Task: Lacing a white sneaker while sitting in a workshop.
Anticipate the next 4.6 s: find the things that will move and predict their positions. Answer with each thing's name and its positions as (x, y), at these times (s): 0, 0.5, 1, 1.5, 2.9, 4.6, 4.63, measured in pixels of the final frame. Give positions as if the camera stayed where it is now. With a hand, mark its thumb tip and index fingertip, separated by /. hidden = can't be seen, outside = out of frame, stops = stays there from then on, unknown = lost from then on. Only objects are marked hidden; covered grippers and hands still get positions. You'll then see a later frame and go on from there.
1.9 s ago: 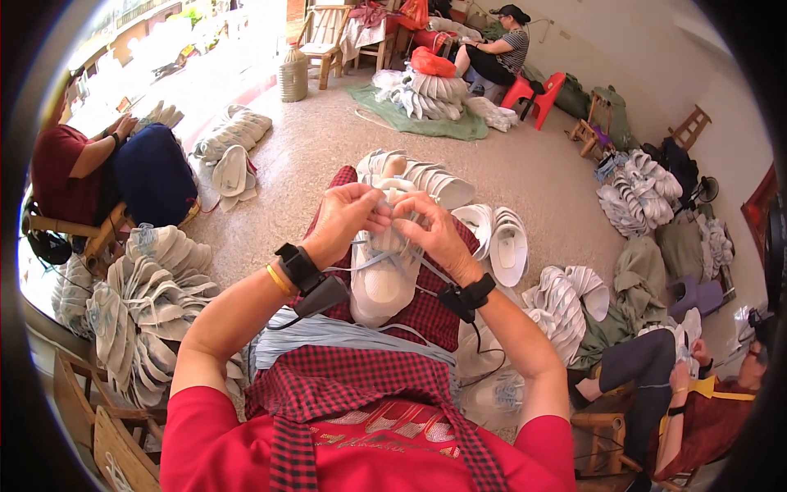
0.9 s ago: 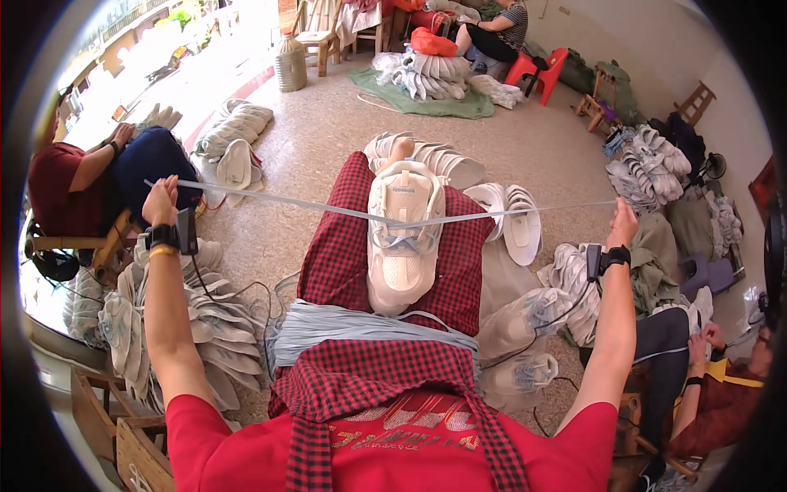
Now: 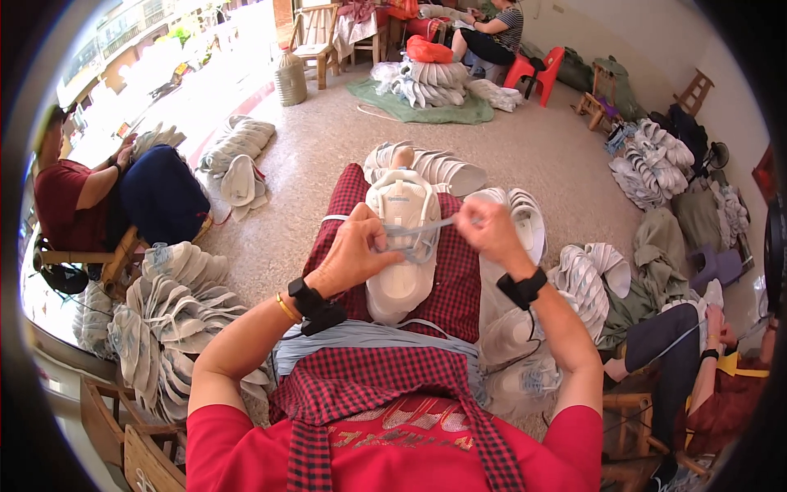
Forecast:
left hand: (398, 252)/(370, 247) (368, 240)/(363, 226) (355, 232)/(350, 229) (342, 226)/(344, 208) (201, 208)/(205, 200) (367, 228)/(368, 222) (368, 227)/(368, 222)
right hand: (458, 216)/(467, 222) (441, 260)/(437, 255) (433, 242)/(424, 232) (438, 239)/(439, 226) (555, 214)/(546, 211) (431, 234)/(434, 229) (430, 234)/(432, 229)

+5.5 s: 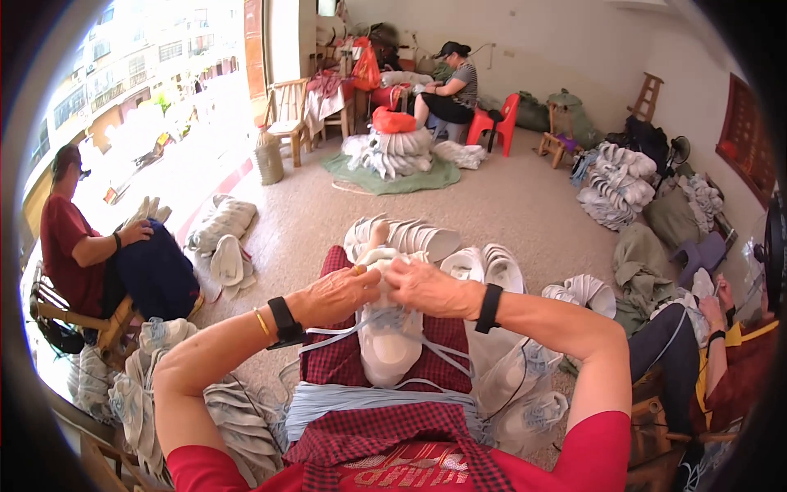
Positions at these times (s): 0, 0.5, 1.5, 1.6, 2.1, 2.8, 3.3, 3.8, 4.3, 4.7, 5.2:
left hand: (360, 301)/(370, 297) (366, 293)/(362, 291) (340, 277)/(348, 277) (340, 291)/(347, 290) (351, 306)/(355, 311) (350, 309)/(354, 313) (385, 303)/(388, 294) (370, 295)/(367, 295) (375, 290)/(375, 285) (376, 296)/(379, 286) (352, 291)/(346, 291)
right hand: (405, 293)/(400, 287) (415, 292)/(413, 292) (398, 283)/(400, 278) (402, 287)/(403, 280) (401, 293)/(399, 283) (384, 296)/(387, 288) (270, 251)/(276, 254) (398, 281)/(397, 272) (400, 291)/(394, 280) (400, 290)/(396, 278) (520, 248)/(516, 242)

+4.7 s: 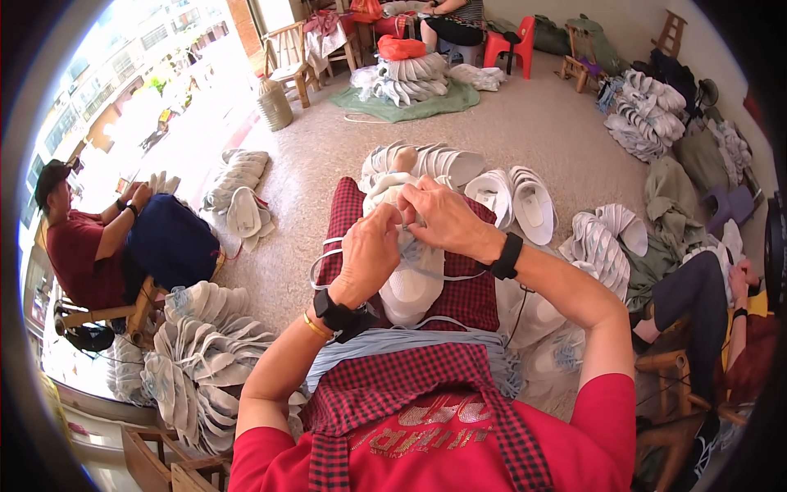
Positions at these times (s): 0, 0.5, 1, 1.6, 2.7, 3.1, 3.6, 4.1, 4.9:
light blue shoelace: (411, 250) (406, 243) (403, 237) (404, 245) (409, 238) (410, 238) (408, 235) (385, 239) (404, 242)
left hand: (391, 231)/(393, 220) (364, 228)/(359, 229) (204, 233)/(200, 237) (395, 256)/(383, 242) (386, 246)/(378, 222) (370, 240)/(372, 228) (268, 235)/(272, 226) (145, 269)/(143, 263) (373, 221)/(376, 220)
right hand: (416, 222)/(410, 209) (547, 173)/(543, 165) (584, 195)/(579, 192) (419, 233)/(417, 220) (483, 206)/(488, 202) (446, 230)/(447, 224) (544, 197)/(538, 193) (675, 176)/(670, 168) (437, 227)/(438, 223)

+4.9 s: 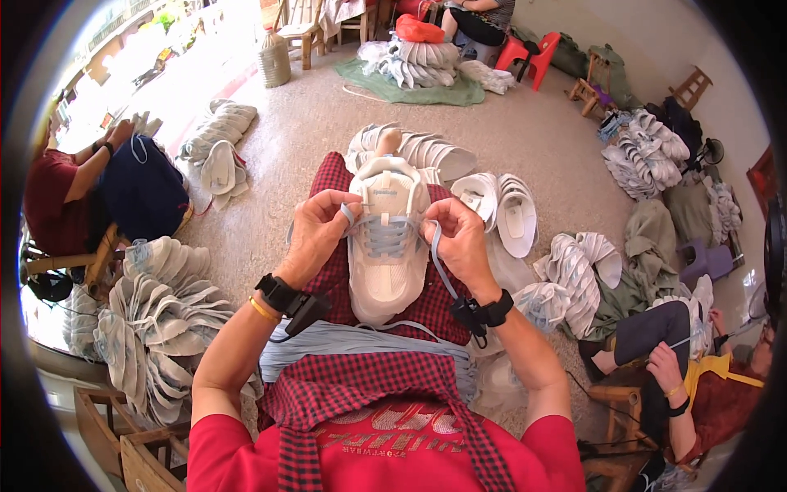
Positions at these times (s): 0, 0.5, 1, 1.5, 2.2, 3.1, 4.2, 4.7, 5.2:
left hand: (357, 205)/(360, 205) (350, 220)/(355, 215) (361, 212)/(369, 204) (360, 221)/(371, 211) (370, 221)/(367, 207) (398, 180)/(400, 198) (346, 233)/(349, 221) (337, 217)/(341, 210) (337, 211)/(342, 202)
right hand: (425, 225)/(426, 220) (424, 221)/(422, 209) (424, 217)/(414, 198) (434, 211)/(423, 213) (400, 169)/(399, 184) (400, 207)/(403, 199) (426, 233)/(418, 227) (424, 219)/(422, 210) (422, 235)/(408, 207)

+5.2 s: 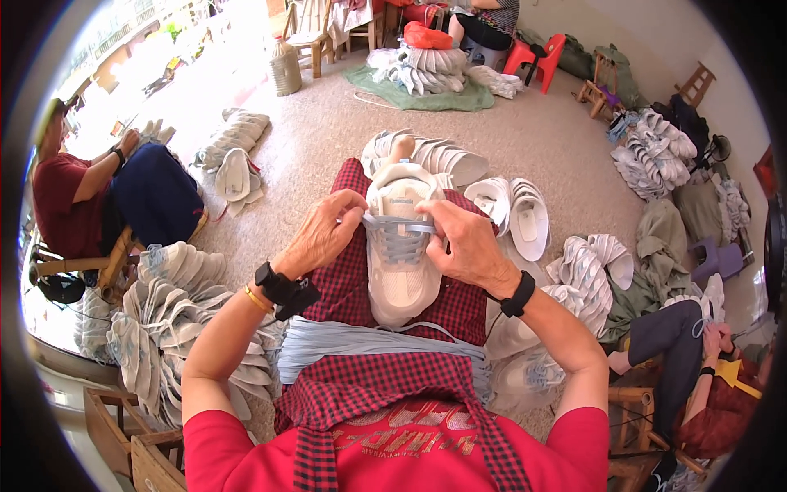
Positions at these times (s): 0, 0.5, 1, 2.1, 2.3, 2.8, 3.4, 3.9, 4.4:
left hand: (356, 215)/(361, 206) (335, 195)/(332, 190) (366, 243)/(375, 229) (364, 198)/(358, 214) (363, 196)/(362, 189) (343, 207)/(352, 203) (146, 169)/(150, 158) (303, 186)/(317, 171) (363, 211)/(366, 206)
right hand: (440, 238)/(426, 211) (439, 236)/(426, 221) (413, 216)/(418, 210) (427, 217)/(422, 196) (423, 216)/(422, 204) (491, 205)/(486, 201) (651, 195)/(648, 189) (463, 218)/(465, 214) (434, 214)/(433, 207)

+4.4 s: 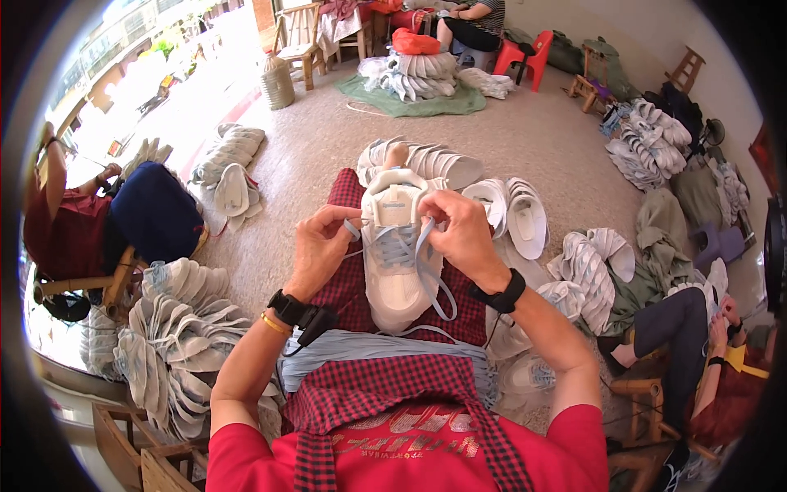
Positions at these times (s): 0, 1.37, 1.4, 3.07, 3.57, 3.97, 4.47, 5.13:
left hand: (358, 221)/(361, 216) (372, 226)/(365, 217) (371, 228)/(366, 217) (359, 197)/(366, 189) (415, 222)/(413, 222) (247, 168)/(248, 167) (331, 228)/(326, 206) (357, 230)/(356, 217)
right hand: (428, 220)/(426, 213) (390, 216)/(381, 207) (389, 217)/(380, 207) (458, 207)/(451, 179) (429, 228)/(429, 207) (430, 222)/(427, 202) (453, 215)/(439, 193) (457, 210)/(449, 207)

